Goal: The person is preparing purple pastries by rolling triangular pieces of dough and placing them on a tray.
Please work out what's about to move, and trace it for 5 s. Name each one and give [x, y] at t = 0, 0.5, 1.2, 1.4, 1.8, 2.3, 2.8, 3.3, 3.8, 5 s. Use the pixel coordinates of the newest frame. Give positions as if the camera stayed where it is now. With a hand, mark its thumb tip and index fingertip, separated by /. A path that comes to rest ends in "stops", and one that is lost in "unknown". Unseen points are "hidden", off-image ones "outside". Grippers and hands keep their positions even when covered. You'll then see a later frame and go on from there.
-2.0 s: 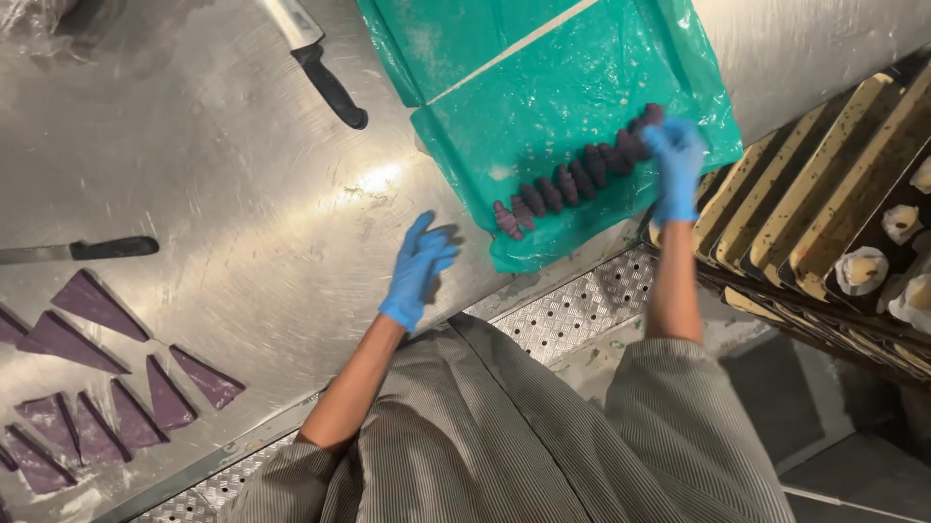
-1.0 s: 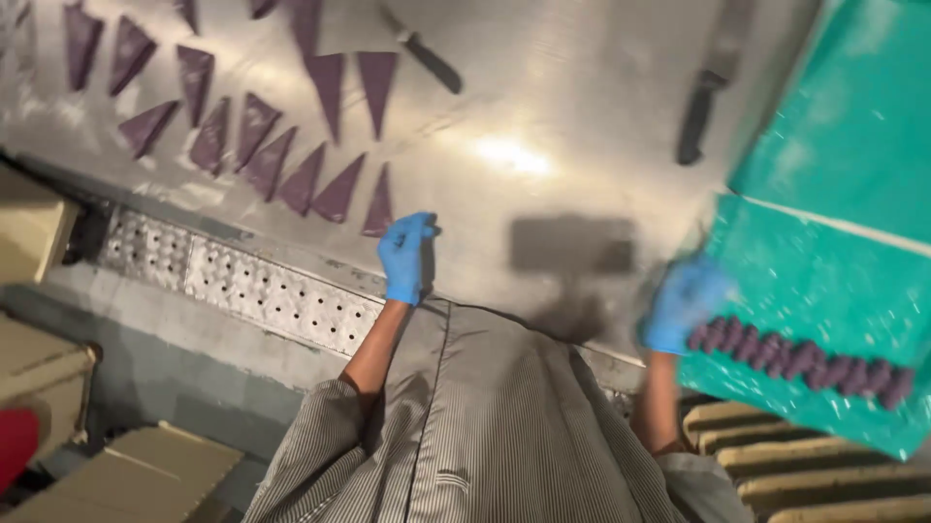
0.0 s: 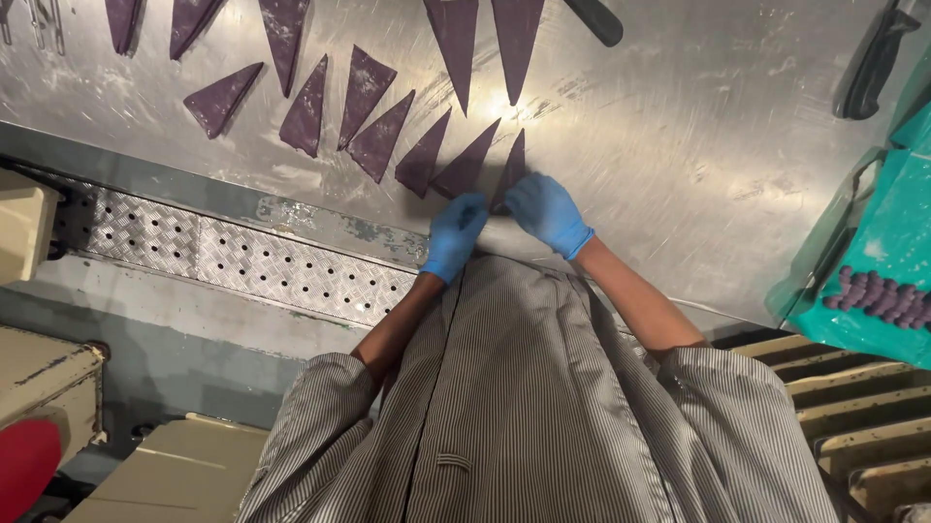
purple dough piece: hidden [514, 189] [529, 152] [539, 128] [574, 152] [568, 160] [555, 165] [563, 151] [574, 122] [558, 143]
purple dough piece: [512, 169] [516, 156] [730, 58] [704, 87] stops
left hand: [483, 215]/[480, 199] [523, 205]/[510, 168] [520, 156]/[524, 147] [530, 134]/[538, 114] [561, 191]/[580, 173] [547, 185]/[553, 179] [569, 248]/[568, 192] [571, 243]/[567, 190] [579, 242]/[573, 187] [524, 190]/[534, 172]
right hand: [510, 205]/[510, 196] [536, 154]/[529, 157] [744, 64]/[739, 59] [656, 121]/[684, 99] [586, 137]/[558, 142] [576, 141]/[562, 139] [560, 149]/[550, 149] [576, 102]/[561, 106] outside/[592, 11] [568, 198]/[568, 181]

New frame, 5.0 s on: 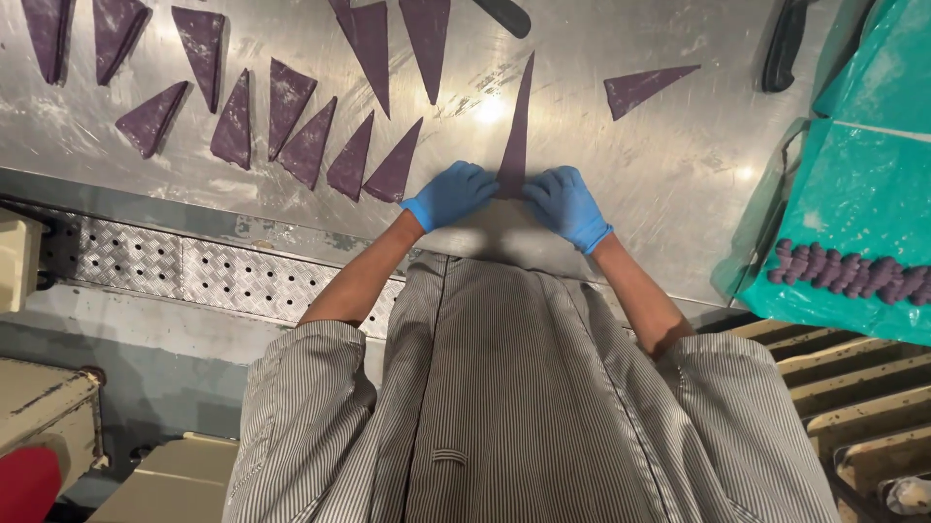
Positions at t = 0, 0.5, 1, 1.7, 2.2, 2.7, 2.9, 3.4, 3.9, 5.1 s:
purple dough piece: [515, 153] [516, 154] [514, 156] [513, 151] [513, 153] [514, 149] [515, 146] [517, 136] [532, 130] [583, 182]
left hand: [487, 201]/[495, 182] [505, 188]/[510, 173] [503, 209]/[505, 189] [505, 184]/[504, 166] [499, 185]/[502, 174] [504, 184]/[508, 163] [502, 180]/[506, 160] [508, 169]/[511, 151] [520, 138]/[522, 112] [572, 198]/[583, 167]
right hand: [529, 205]/[527, 189] [523, 196]/[525, 186] [517, 209]/[522, 188] [514, 200]/[516, 186] [512, 191]/[515, 175] [516, 184]/[516, 169] [517, 181]/[519, 164] [522, 171]/[522, 151] [532, 148]/[548, 95] [598, 198]/[605, 124]

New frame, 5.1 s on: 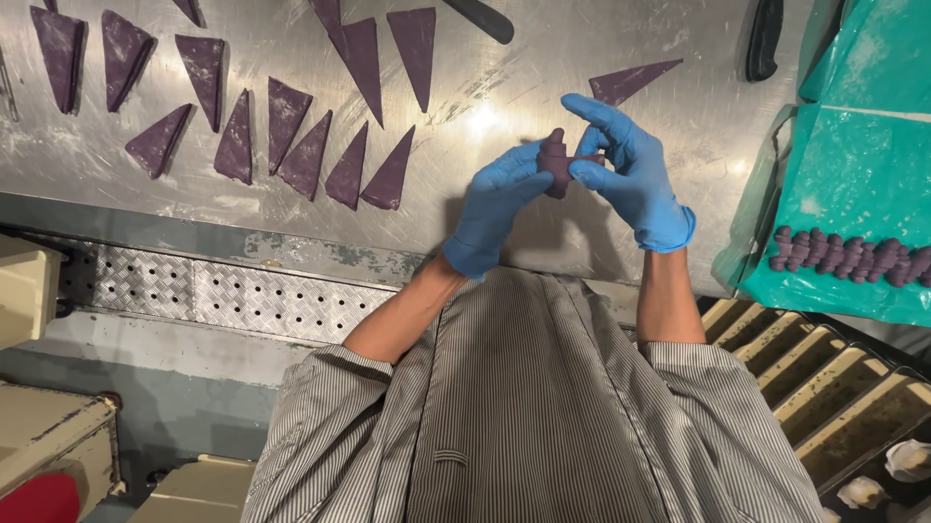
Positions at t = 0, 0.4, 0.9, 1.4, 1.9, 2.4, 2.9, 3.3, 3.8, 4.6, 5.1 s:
purple dough piece: [554, 163] [559, 170] [569, 169] [578, 168] [642, 175] [748, 203] [815, 218] [769, 201] [784, 207] [819, 221] [819, 221]
purple dough piece: [627, 83] [627, 83] [627, 83] [627, 83] [627, 83] [627, 83] [627, 83] [607, 85] [608, 87] [560, 170] [548, 174]
left hand: [545, 178]/[556, 149] [547, 180]/[558, 160] [558, 180]/[569, 154] [571, 184]/[581, 158] [612, 182]/[620, 138] [665, 189]/[672, 158] [538, 96]/[535, 47] [544, 112]/[538, 77] [559, 104]/[552, 88] [539, 203]/[514, 165] [522, 196]/[521, 191]
right hand: [568, 176]/[570, 103] [574, 176]/[578, 106] [583, 173]/[588, 106] [600, 176]/[603, 111] [649, 184]/[656, 127] [721, 215]/[715, 203] [785, 220]/[787, 238] [742, 204]/[746, 217] [753, 205]/[787, 219] [556, 151]/[536, 152] [550, 150]/[534, 151]

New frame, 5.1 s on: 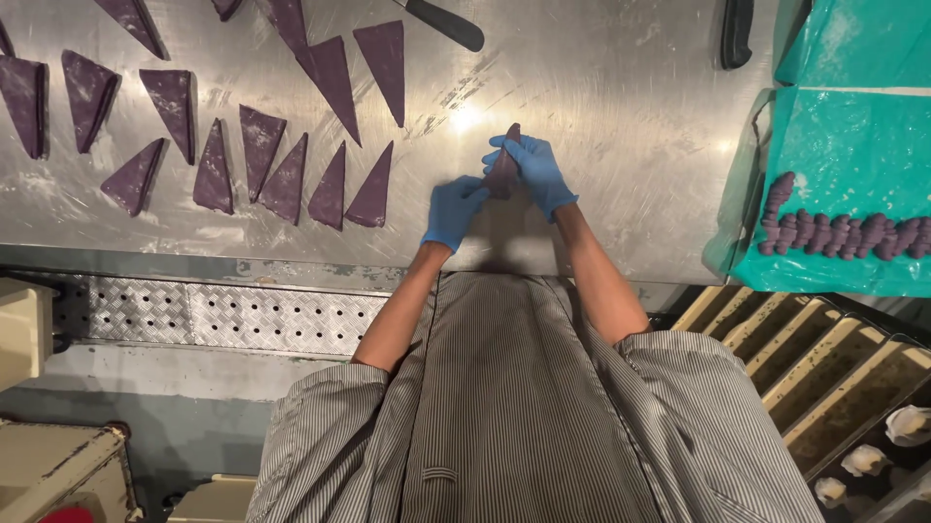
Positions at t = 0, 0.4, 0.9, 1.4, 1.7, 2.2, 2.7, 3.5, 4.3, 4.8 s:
purple dough piece: [505, 167] [502, 158] [505, 144] [505, 120] [510, 106] [500, 135] [502, 143] [504, 151] [505, 145] [504, 142]
left hand: [484, 191]/[484, 186] [513, 233]/[511, 187] [516, 233]/[512, 183] [523, 238]/[513, 188] [524, 237]/[515, 186] [484, 191]/[480, 143] [479, 184]/[478, 179] [490, 179]/[491, 164] [498, 172]/[497, 150] [495, 176]/[497, 163]
right hand: [507, 141]/[492, 143] [505, 135]/[492, 139] [508, 109]/[493, 117] [515, 27]/[498, 39] outside/[506, 2] [513, 182]/[522, 140] [517, 194]/[518, 183] [519, 193]/[519, 180] [508, 179]/[514, 170] [506, 181]/[510, 165]

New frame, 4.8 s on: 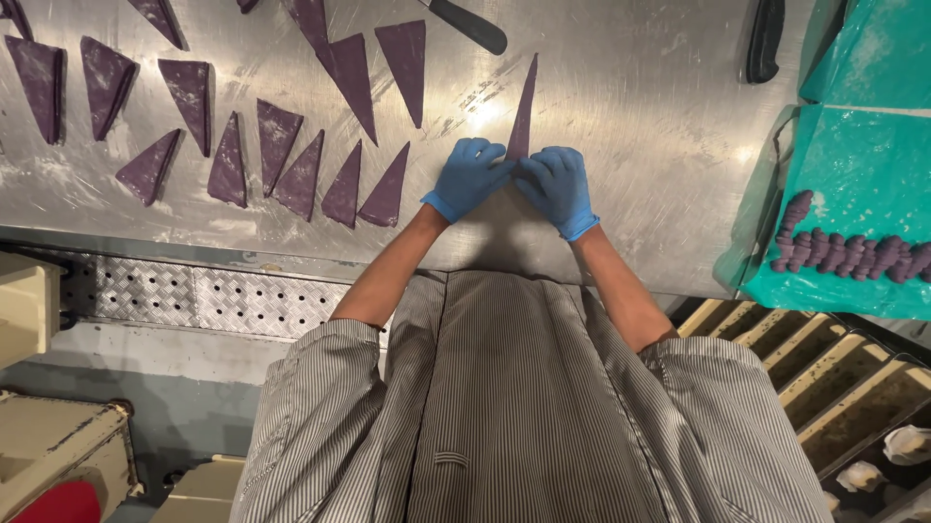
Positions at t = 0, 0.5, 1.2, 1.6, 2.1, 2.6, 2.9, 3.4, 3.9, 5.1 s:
purple dough piece: [519, 139] [518, 128] [515, 122] [521, 128] [550, 169] [578, 190] [584, 196] [595, 198] [602, 204] [628, 209]
left hand: [508, 173]/[510, 161] [510, 168]/[515, 143] [511, 152]/[518, 132] [527, 137]/[533, 103] [538, 175]/[553, 156] [555, 191]/[575, 170] [565, 201]/[578, 173] [577, 206]/[596, 183] [584, 204]/[594, 172] [591, 205]/[598, 171]
right hand: [519, 179]/[524, 163] [519, 167]/[519, 154] [520, 157]/[521, 132] [524, 139]/[547, 89] [558, 181]/[552, 124] [586, 205]/[583, 141] [595, 205]/[597, 139] [596, 210]/[599, 145] [610, 208]/[615, 146] [633, 201]/[643, 144]

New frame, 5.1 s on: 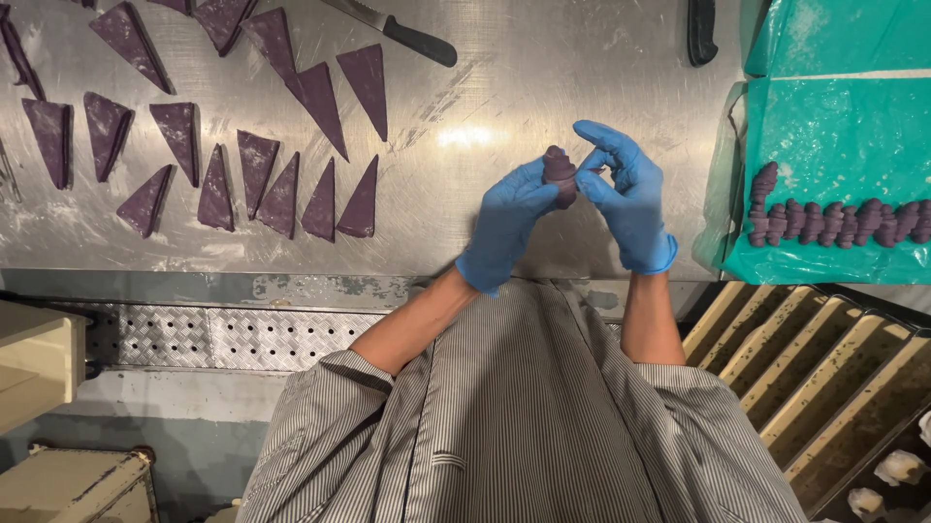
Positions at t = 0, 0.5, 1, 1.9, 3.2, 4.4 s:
purple dough piece: [559, 176] [613, 180] [692, 192] [775, 173] stops
purple dough piece: [359, 206] [359, 206] [359, 206] [359, 206] [387, 178] [536, 53]
left hand: [549, 191]/[554, 160] [582, 187]/[600, 163] [619, 188]/[611, 162] [490, 185]/[497, 187] [386, 237]/[379, 221] [429, 217]/[406, 182]
right hand: [583, 181]/[583, 127] [618, 188]/[628, 135] [671, 203]/[662, 202] [762, 177]/[783, 184] [392, 214]/[396, 201] [555, 49]/[561, 29]

